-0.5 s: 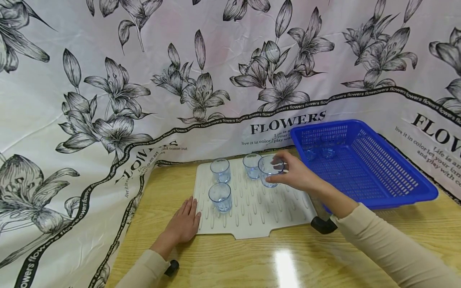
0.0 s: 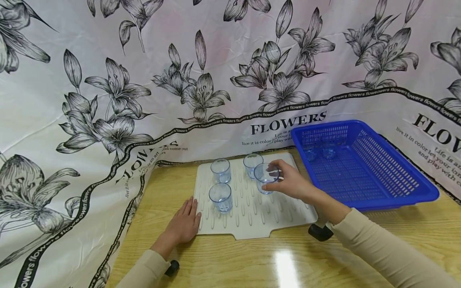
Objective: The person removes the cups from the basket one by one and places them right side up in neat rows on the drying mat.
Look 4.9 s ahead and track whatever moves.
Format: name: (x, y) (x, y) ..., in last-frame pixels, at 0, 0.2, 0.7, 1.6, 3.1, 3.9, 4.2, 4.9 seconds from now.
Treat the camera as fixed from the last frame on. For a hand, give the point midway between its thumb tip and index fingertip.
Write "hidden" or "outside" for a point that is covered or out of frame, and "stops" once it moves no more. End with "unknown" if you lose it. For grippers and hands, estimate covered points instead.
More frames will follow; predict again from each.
clear blue glass cup: (266, 178) (264, 181) (260, 187) (259, 190) stops
right hand: (268, 176) (266, 178) (263, 183) (261, 186) (276, 180) (298, 165) (307, 159) (335, 142)

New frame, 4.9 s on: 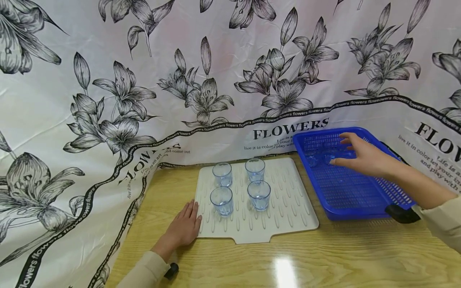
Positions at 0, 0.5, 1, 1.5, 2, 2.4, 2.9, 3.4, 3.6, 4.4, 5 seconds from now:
clear blue glass cup: (331, 154) (331, 154) (331, 154) (331, 154) (331, 154) (331, 154) (331, 154) (331, 154) (331, 154) (336, 154) (344, 152)
right hand: (337, 147) (347, 137) (350, 133) (348, 135) (345, 136) (342, 140) (339, 146) (339, 147) (338, 147) (343, 147) (349, 142)

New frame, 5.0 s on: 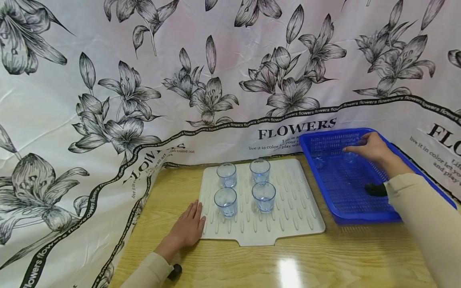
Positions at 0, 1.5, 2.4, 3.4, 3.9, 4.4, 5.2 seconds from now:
clear blue glass cup: (352, 152) (351, 147) (335, 152) (305, 154) (290, 157) (284, 157) (284, 164)
right hand: (357, 141) (350, 138) (335, 143) (305, 148) (293, 151) (287, 152) (288, 158)

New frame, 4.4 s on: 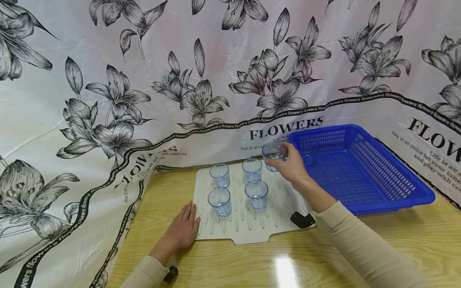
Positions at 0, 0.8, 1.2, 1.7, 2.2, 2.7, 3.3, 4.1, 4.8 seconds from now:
clear blue glass cup: (274, 157) (275, 163) (276, 165) stops
right hand: (278, 151) (279, 157) (280, 159) (281, 160) (281, 161) (282, 161) (281, 157) (282, 150) (293, 148)

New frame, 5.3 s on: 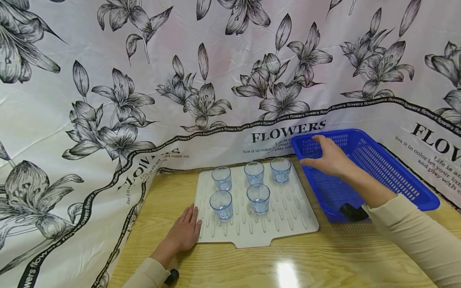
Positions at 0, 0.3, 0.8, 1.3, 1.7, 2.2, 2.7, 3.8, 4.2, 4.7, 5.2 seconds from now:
right hand: (309, 148) (318, 143) (325, 140) (323, 140) (323, 143) (320, 148) (318, 151) (315, 153) (315, 152) (314, 147) (314, 144)

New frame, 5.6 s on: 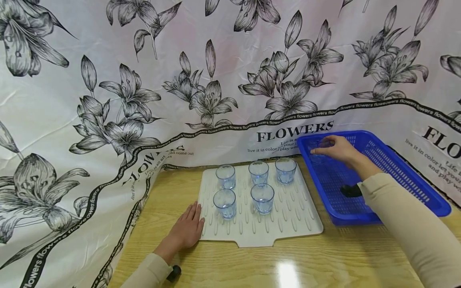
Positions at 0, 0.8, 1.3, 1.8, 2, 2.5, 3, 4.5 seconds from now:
clear blue glass cup: (318, 151) (316, 150) (317, 148) (314, 150) (313, 152) (309, 158) (306, 166) (289, 187)
right hand: (319, 145) (317, 144) (317, 142) (315, 144) (314, 145) (310, 152) (308, 161) (291, 183)

